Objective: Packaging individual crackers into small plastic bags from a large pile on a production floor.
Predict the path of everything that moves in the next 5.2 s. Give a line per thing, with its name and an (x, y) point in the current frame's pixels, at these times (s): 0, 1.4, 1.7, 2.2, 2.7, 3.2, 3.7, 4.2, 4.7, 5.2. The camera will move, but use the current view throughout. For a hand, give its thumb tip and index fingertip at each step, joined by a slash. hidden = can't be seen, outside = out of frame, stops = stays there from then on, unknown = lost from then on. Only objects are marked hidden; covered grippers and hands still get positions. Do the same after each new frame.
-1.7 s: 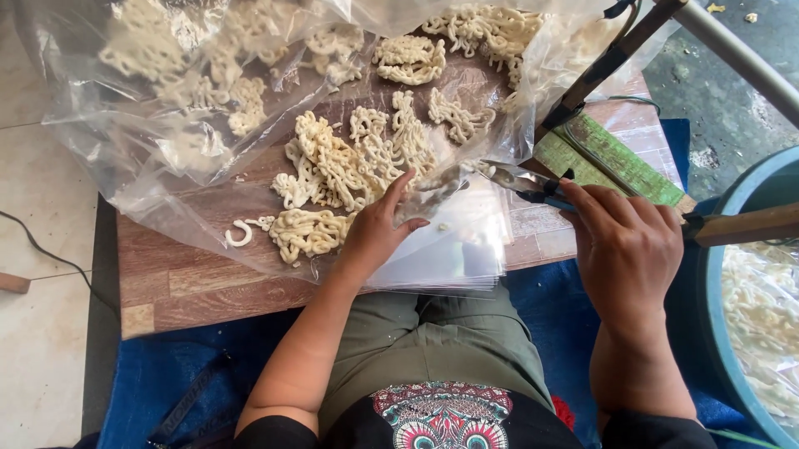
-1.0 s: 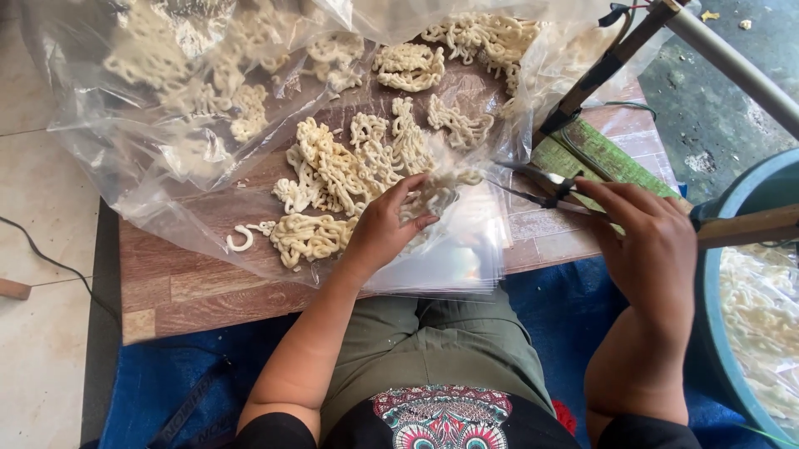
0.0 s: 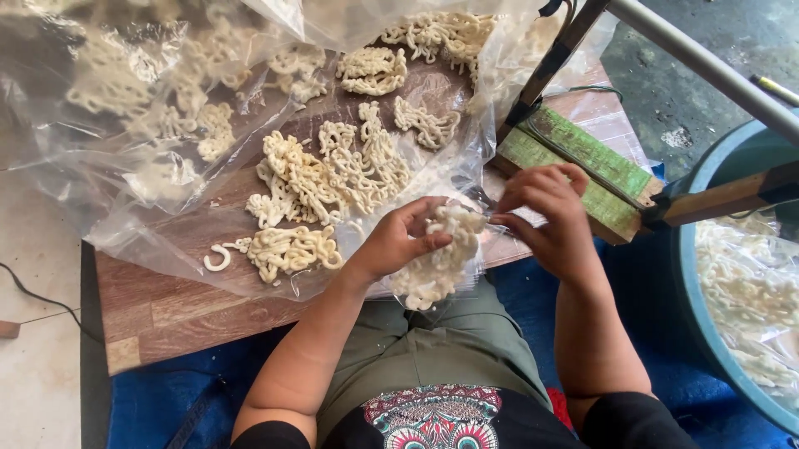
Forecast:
small clear plastic bag: (439, 253) (577, 178) (620, 137) (628, 136) (575, 172) (485, 179) (510, 231) (719, 292) hidden hidden
small clear plastic bag: hidden hidden hidden hidden hidden hidden hidden hidden (457, 250) (422, 261)
left hand: (450, 245)/(451, 203) (561, 144)/(564, 142) (639, 57)/(637, 61) (645, 47)/(640, 49) (569, 142)/(568, 140) (448, 150)/(445, 147) (528, 246)/(496, 199) (617, 313)/(604, 214) (458, 273)/(464, 262) (413, 262)/(408, 259)
right hand: (489, 220)/(498, 216) (647, 178)/(653, 176) (737, 131)/(726, 136) (743, 121)/(737, 121) (639, 148)/(623, 163) (561, 185)/(577, 180) (511, 256)/(557, 219) (762, 323)/(774, 301) (495, 265)/(496, 263) (431, 274)/(432, 257)

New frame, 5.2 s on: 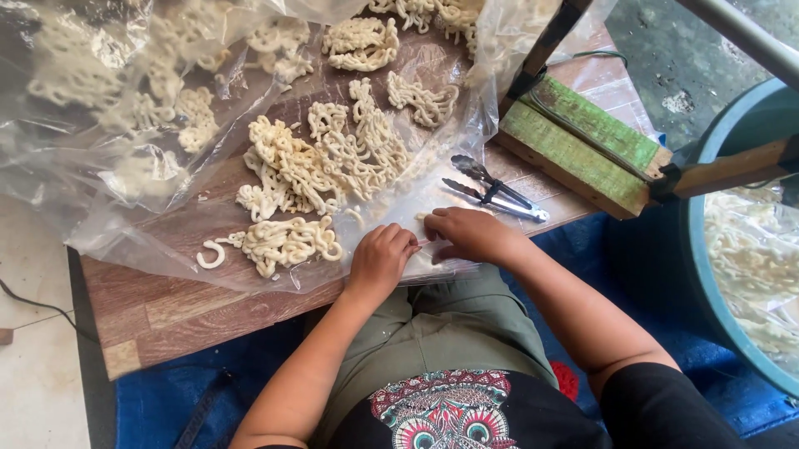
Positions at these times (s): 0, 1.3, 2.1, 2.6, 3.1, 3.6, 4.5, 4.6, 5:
metal tongs with black tips: (492, 192) (492, 192) (441, 86) (412, 84) (385, 172) (433, 88) (450, 166) (449, 173) (408, 176)
small clear plastic bag: (427, 247) (415, 229) (245, 195) (244, 169) (244, 178) (264, 176) (333, 170) (350, 176) (336, 169)
round curly cracker: (361, 44) (361, 44) (361, 44) (358, 58) (331, 136) (331, 153) hidden hidden hidden
long curly cracker: (377, 125) (377, 125) (377, 125) (377, 125) (377, 125) (386, 68) (373, 145) (376, 150) (334, 157)
left hand: (417, 248)/(411, 245) (430, 232)/(411, 223) (271, 205)/(278, 186) (285, 142)/(297, 137) (288, 120)/(305, 112) (293, 131)/(304, 123) (309, 140)/(320, 119) (339, 152)/(341, 124) (414, 193)/(421, 161)
right hand: (436, 260)/(437, 243) (442, 231)/(446, 220) (437, 111)/(452, 97) (420, 111)/(430, 87) (401, 195)/(399, 167) (451, 113)/(445, 81) (478, 184)/(465, 164) (479, 188)/(466, 165) (439, 201)/(431, 176)

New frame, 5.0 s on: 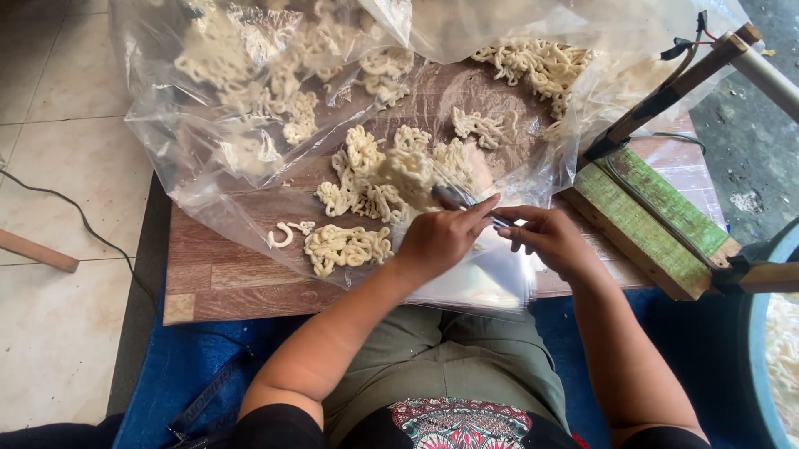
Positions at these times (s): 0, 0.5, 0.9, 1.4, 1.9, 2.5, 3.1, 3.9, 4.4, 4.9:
metal tongs with black tips: (472, 207) (511, 190) (475, 205) (496, 163) (494, 140) (444, 166) (452, 162) (460, 178) (396, 198) (442, 149)
small clear plastic bag: (418, 185) (426, 177) (300, 128) (312, 171) (355, 185) (339, 186) (239, 194) (272, 189) (271, 194) (373, 193)
long curly cracker: (409, 175) (431, 171) hidden hidden hidden hidden hidden hidden hidden hidden
wide curly cracker: (449, 168) (449, 168) (438, 169) (484, 115) (491, 102) (483, 111) stops
yellowish curly cracker: (365, 160) (365, 160) (365, 160) (365, 160) (365, 160) (365, 160) (365, 160) (402, 129) (376, 130) (376, 130)
left hand: (484, 221)/(498, 193) (411, 199)/(403, 170) (271, 140)/(278, 119) (293, 194)/(308, 163) (344, 201)/(354, 188) (353, 206)/(336, 194) (260, 207)/(217, 198) (295, 208)/(240, 187) (289, 211)/(238, 188) (385, 218)/(350, 173)
right hand: (501, 235)/(497, 211) (538, 221)/(531, 187) (484, 226)/(483, 200) (506, 188)/(515, 163) (504, 157)/(503, 135) (457, 186)/(454, 161) (465, 180)/(469, 154) (466, 204)/(473, 187) (416, 208)/(414, 193) (465, 173)/(458, 141)

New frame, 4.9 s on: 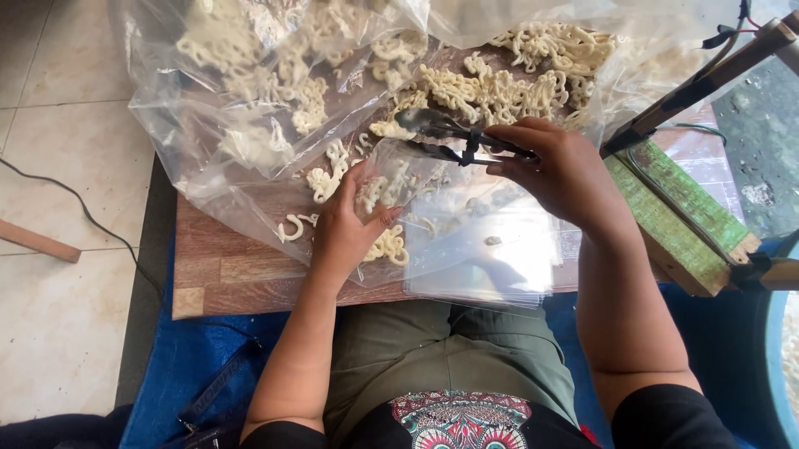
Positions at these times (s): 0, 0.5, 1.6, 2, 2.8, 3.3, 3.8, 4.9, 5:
metal tongs with black tips: (467, 142) (507, 64) (550, 85) (532, 178) (565, 137) (520, 194) (456, 205) (611, 232) (605, 245)
small clear plastic bag: (393, 187) (392, 181) (392, 188) (435, 198) (415, 168) (427, 184) (336, 172) (457, 243) (466, 243)
left hand: (406, 214)/(369, 167) (404, 215)/(369, 165) (402, 218)/(366, 167) (433, 236)/(408, 171) (397, 200)/(399, 173) (418, 205)/(401, 148) (323, 197)/(309, 147) (458, 275)/(468, 211) (475, 276)/(482, 217)
right hand: (492, 168)/(485, 134) (506, 91)/(522, 86) (568, 100)/(572, 79) (567, 154)/(554, 149) (584, 170)/(577, 132) (526, 213)/(529, 190) (472, 212)/(463, 192) (601, 218)/(579, 194) (578, 231)/(554, 209)

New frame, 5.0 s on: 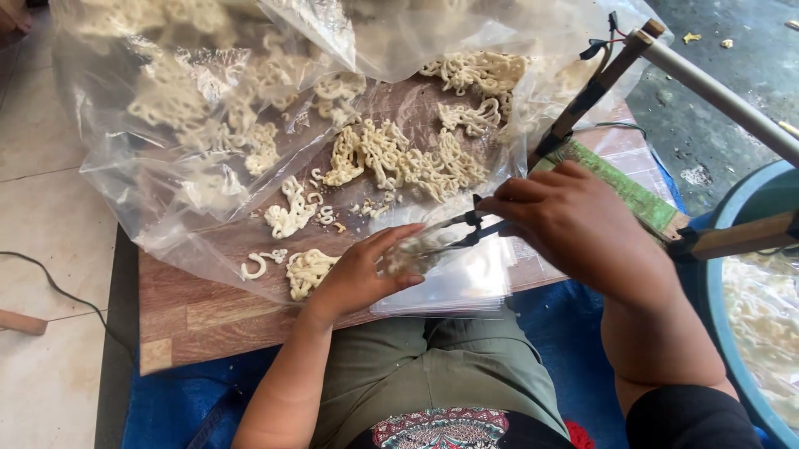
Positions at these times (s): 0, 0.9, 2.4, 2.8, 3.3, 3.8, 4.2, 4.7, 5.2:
metal tongs with black tips: (468, 228) (490, 204) hidden (499, 211) stops
small clear plastic bag: (409, 253) (432, 221) (555, 241) (607, 209) (684, 188) (687, 185) (588, 224) (492, 205) (501, 258)
left hand: (421, 283)/(422, 227) (418, 227)/(419, 212) (543, 189)/(557, 166) (595, 187)/(615, 171) (692, 109)/(688, 109) (693, 108)/(687, 110) (579, 197)/(576, 189) (438, 184)/(434, 182) (534, 263)/(519, 225)
right hand: (499, 226)/(476, 210) (492, 228)/(503, 194) (619, 208)/(629, 181) (656, 218)/(662, 213) (793, 175)/(778, 180) (789, 177)/(774, 181) (638, 189)/(627, 212) (622, 213)/(602, 228) (529, 290)/(550, 234)

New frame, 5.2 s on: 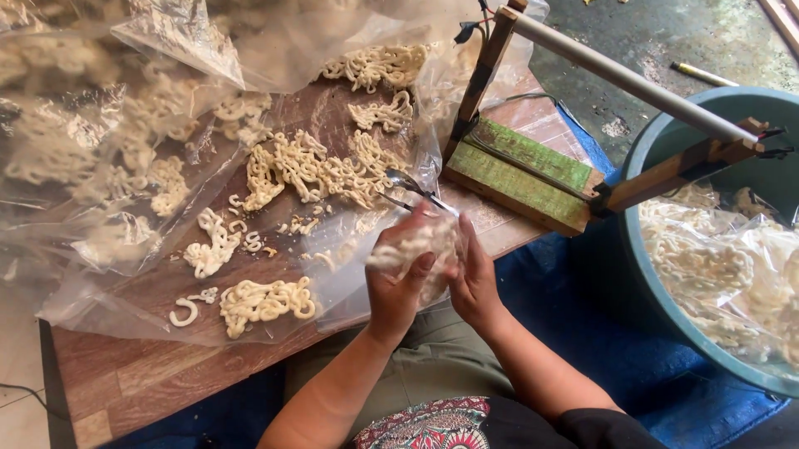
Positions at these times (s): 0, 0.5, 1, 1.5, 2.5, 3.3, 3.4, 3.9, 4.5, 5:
metal tongs with black tips: (417, 196) (417, 196) (417, 196) (417, 196) (417, 196) (417, 196) (417, 196) (392, 186) (361, 167) (363, 151)
small clear plastic bag: (418, 252) (439, 261) outside hidden hidden hidden hidden hidden hidden hidden
small clear plastic bag: hidden hidden hidden (439, 272) (378, 272) (389, 275) (369, 272) (282, 252) (246, 249) (212, 262)
wide curly cracker: (362, 168) (362, 168) (362, 168) (362, 168) (362, 168) (362, 168) (362, 168) (362, 168) (373, 136) (374, 128)
left hand: (440, 253)/(424, 217) (450, 263)/(439, 240) (536, 306)/(531, 256) (447, 298)/(445, 274) (326, 252)/(331, 255) (377, 272)/(396, 246) (339, 257)/(356, 238) (278, 244)/(282, 229) (260, 245)/(267, 230) (252, 243)/(256, 225)
right hand: (454, 276)/(467, 216) (473, 281)/(477, 233) outside (477, 274)/(479, 273) (412, 225)/(413, 223) (396, 249)/(391, 229) (407, 240)/(405, 200) (408, 214)/(404, 185) (374, 190)/(374, 162) (378, 169)/(379, 152)

